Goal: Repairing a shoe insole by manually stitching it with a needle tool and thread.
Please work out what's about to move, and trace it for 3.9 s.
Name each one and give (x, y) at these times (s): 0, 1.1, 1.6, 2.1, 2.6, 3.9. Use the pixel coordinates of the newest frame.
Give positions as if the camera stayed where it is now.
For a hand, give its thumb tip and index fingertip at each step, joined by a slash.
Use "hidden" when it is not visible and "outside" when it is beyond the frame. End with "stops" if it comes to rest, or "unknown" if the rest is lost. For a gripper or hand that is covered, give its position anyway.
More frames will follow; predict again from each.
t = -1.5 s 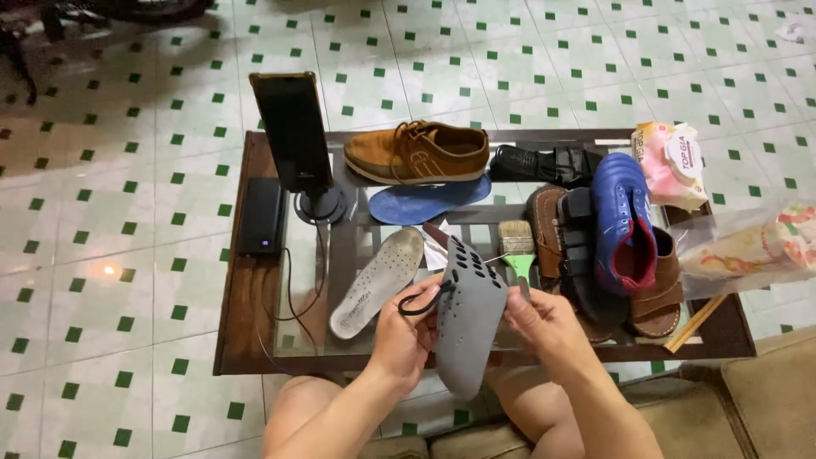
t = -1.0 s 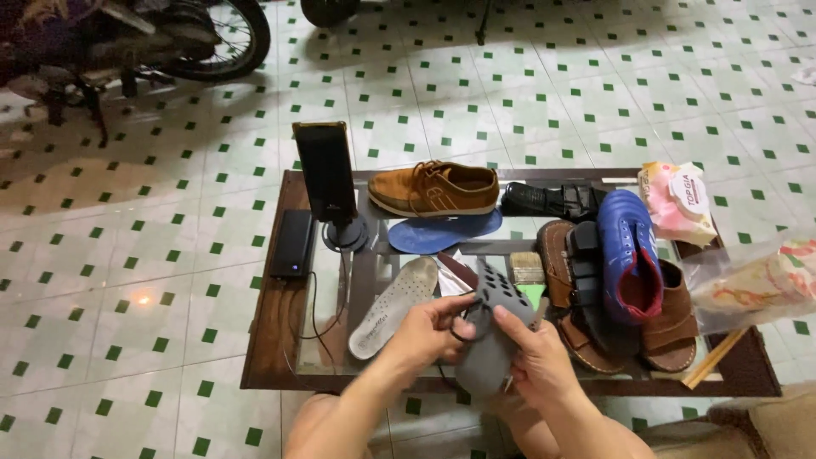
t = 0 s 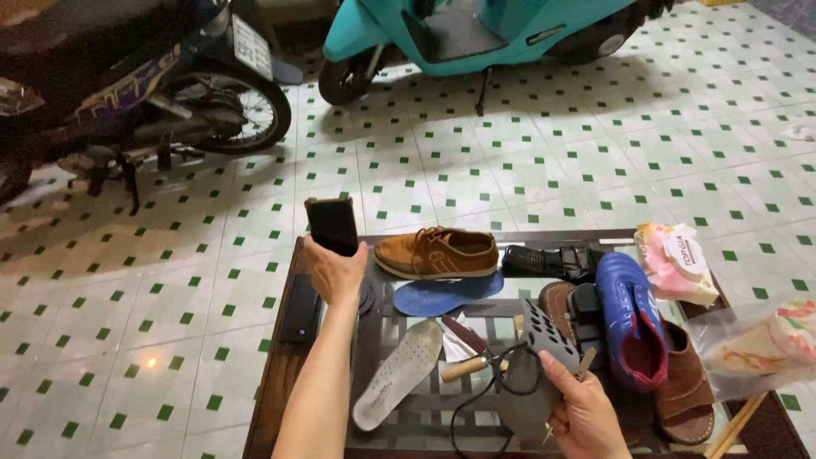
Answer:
gray perforated insole: (541, 370) (545, 364) (549, 356) (556, 355) (560, 359) (567, 364)
black cord: (515, 370) (524, 365) (530, 363) (538, 364) (539, 371) (547, 378)
metal tweezers: (584, 365) (589, 362) (593, 360) (602, 359) (606, 364) (613, 370)
smartphone on a stand: (333, 229) (336, 242) (339, 249) (348, 243) stops
left hand: (361, 245)/(312, 237) (368, 257)/(311, 248) (328, 260)/(331, 246) (322, 233)/(345, 223) (335, 261)/(346, 238) (326, 246)/(340, 251)
right hand: (544, 355)/(555, 375) (552, 348)/(567, 373) (557, 347)/(582, 377) (566, 347)/(574, 365) (569, 353)/(578, 379) (575, 357)/(582, 372)

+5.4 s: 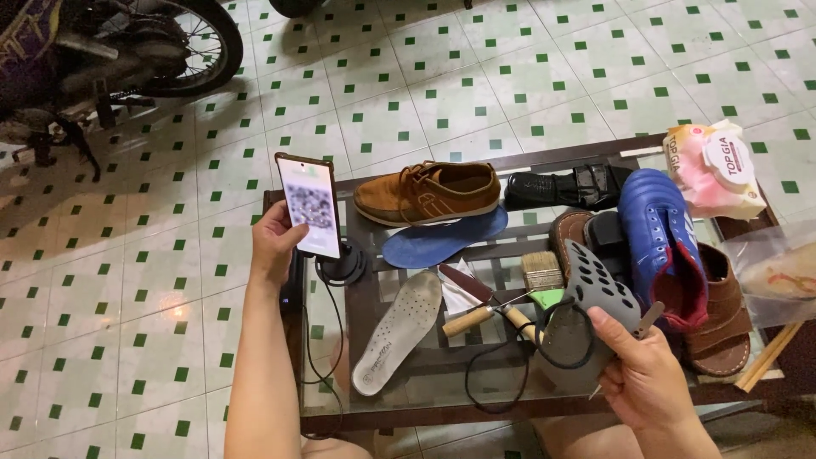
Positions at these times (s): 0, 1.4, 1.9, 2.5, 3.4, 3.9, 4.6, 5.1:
left hand: (308, 227)/(307, 205) (305, 227)/(310, 206) (320, 216)/(311, 195) (272, 206)/(295, 194) (326, 252)/(305, 198) (324, 255)/(315, 209) (309, 224)/(303, 197) (321, 211)/(300, 193)

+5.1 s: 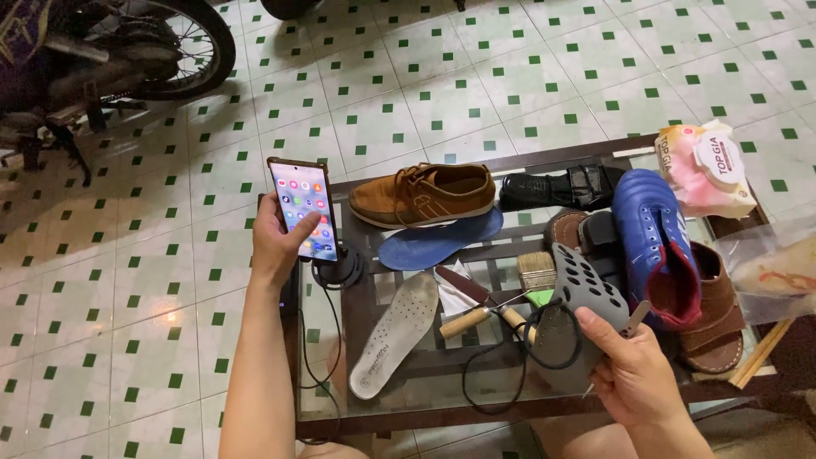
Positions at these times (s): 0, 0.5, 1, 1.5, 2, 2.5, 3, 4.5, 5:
gray perforated insole: (576, 315) (575, 315) (573, 315) (573, 317) (571, 319) (571, 319) (569, 319) (567, 344) (585, 329)
black cord: (549, 337) (548, 336) (546, 335) (546, 339) (544, 340) (543, 341) (542, 340) (526, 344) (541, 330)
metal tweezers: (631, 320) (630, 320) (628, 322) (629, 323) (626, 327) (625, 325) (623, 326) (620, 333) (637, 320)
left hand: (317, 215)/(295, 196) (299, 203)/(295, 197) (302, 195)/(290, 186) (276, 191)/(277, 183) (298, 210)/(287, 192) (253, 203)/(273, 192) (245, 206)/(269, 196) unknown
right hand: (584, 313)/(586, 320) (581, 312)/(586, 323) (580, 310)/(581, 319) (581, 314)/(585, 326) (578, 316)/(583, 328) (578, 316)/(576, 321) (575, 316)/(576, 319) (557, 323)/(563, 341) (572, 310)/(582, 331)

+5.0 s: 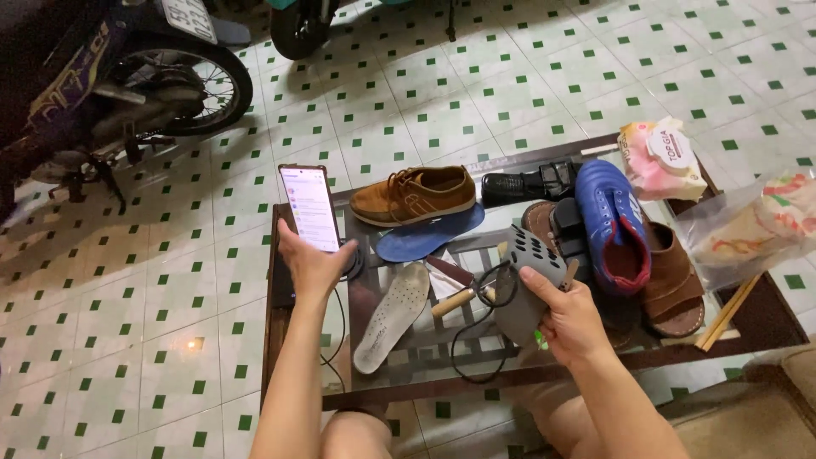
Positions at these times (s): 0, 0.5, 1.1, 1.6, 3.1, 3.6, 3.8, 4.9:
gray perforated insole: (529, 286) (535, 283) (515, 293) (477, 319) (463, 352) (462, 355) (462, 359) (455, 368)
black cord: (495, 289) (502, 289) (480, 299) (455, 334) (437, 338) stops
metal tweezers: (569, 274) (576, 274) (551, 281) (513, 305) (497, 331) (497, 325) (497, 327) (498, 337)
left hand: (354, 250)/(279, 223) (339, 241)/(285, 212) (441, 307)/(438, 288) (454, 320)/(449, 299) (445, 327)/(463, 331) (447, 332)/(459, 340) (446, 335)/(455, 346) (448, 343)/(448, 349)
right hand: (517, 270)/(528, 288) (527, 269)/(537, 289) (510, 280)/(508, 284) (476, 308)/(470, 303) (502, 340)/(478, 325) (504, 328)/(476, 324) (510, 327)/(477, 330) (512, 342)/(487, 347)

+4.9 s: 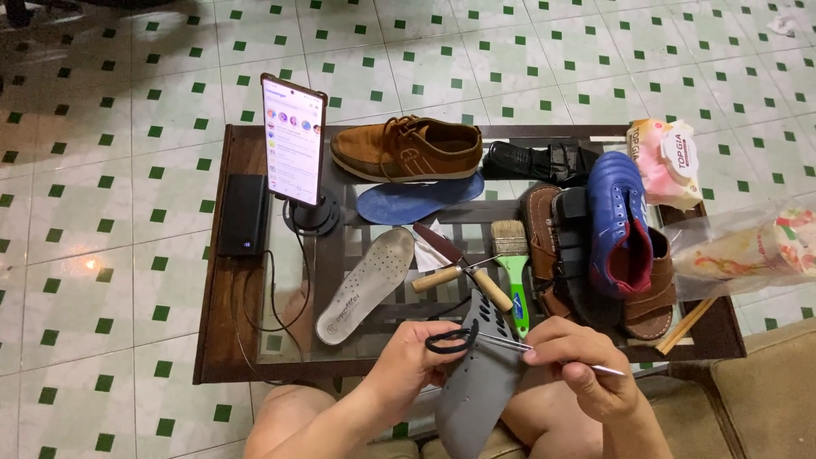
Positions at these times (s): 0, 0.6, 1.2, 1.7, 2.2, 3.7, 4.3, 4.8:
gray perforated insole: (479, 376) (477, 375) (478, 374) (477, 374) (478, 374) (488, 353) (488, 364) (487, 363)
black cord: (453, 340) (461, 350) (458, 346) (449, 331) (449, 339) (463, 366) (450, 354) (449, 353)
left hand: (471, 344)/(472, 352) (467, 341)/(477, 348) (466, 340)/(473, 350) (462, 341)/(449, 349) (462, 339)/(456, 351) (473, 348)/(489, 340) (467, 343)/(479, 340) (466, 341)/(479, 339)

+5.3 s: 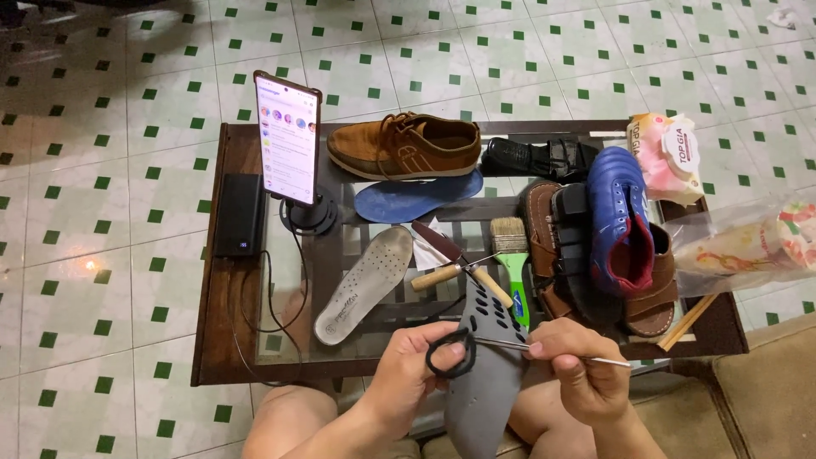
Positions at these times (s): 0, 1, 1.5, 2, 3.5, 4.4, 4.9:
black cord: (451, 353) (453, 352) (453, 351) (449, 345) (454, 335) stops
left hand: (465, 342)/(479, 340) (466, 341)/(478, 340) (466, 340)/(479, 338) (465, 340)/(478, 342) (463, 345)/(460, 352) (463, 346)/(476, 344) (465, 337)/(473, 345)
right hand: (562, 359)/(533, 351) (568, 365)/(538, 356) (563, 362)/(533, 353) (569, 375)/(534, 361) (577, 349)/(540, 346) (567, 353)/(534, 344) (557, 354)/(527, 349)

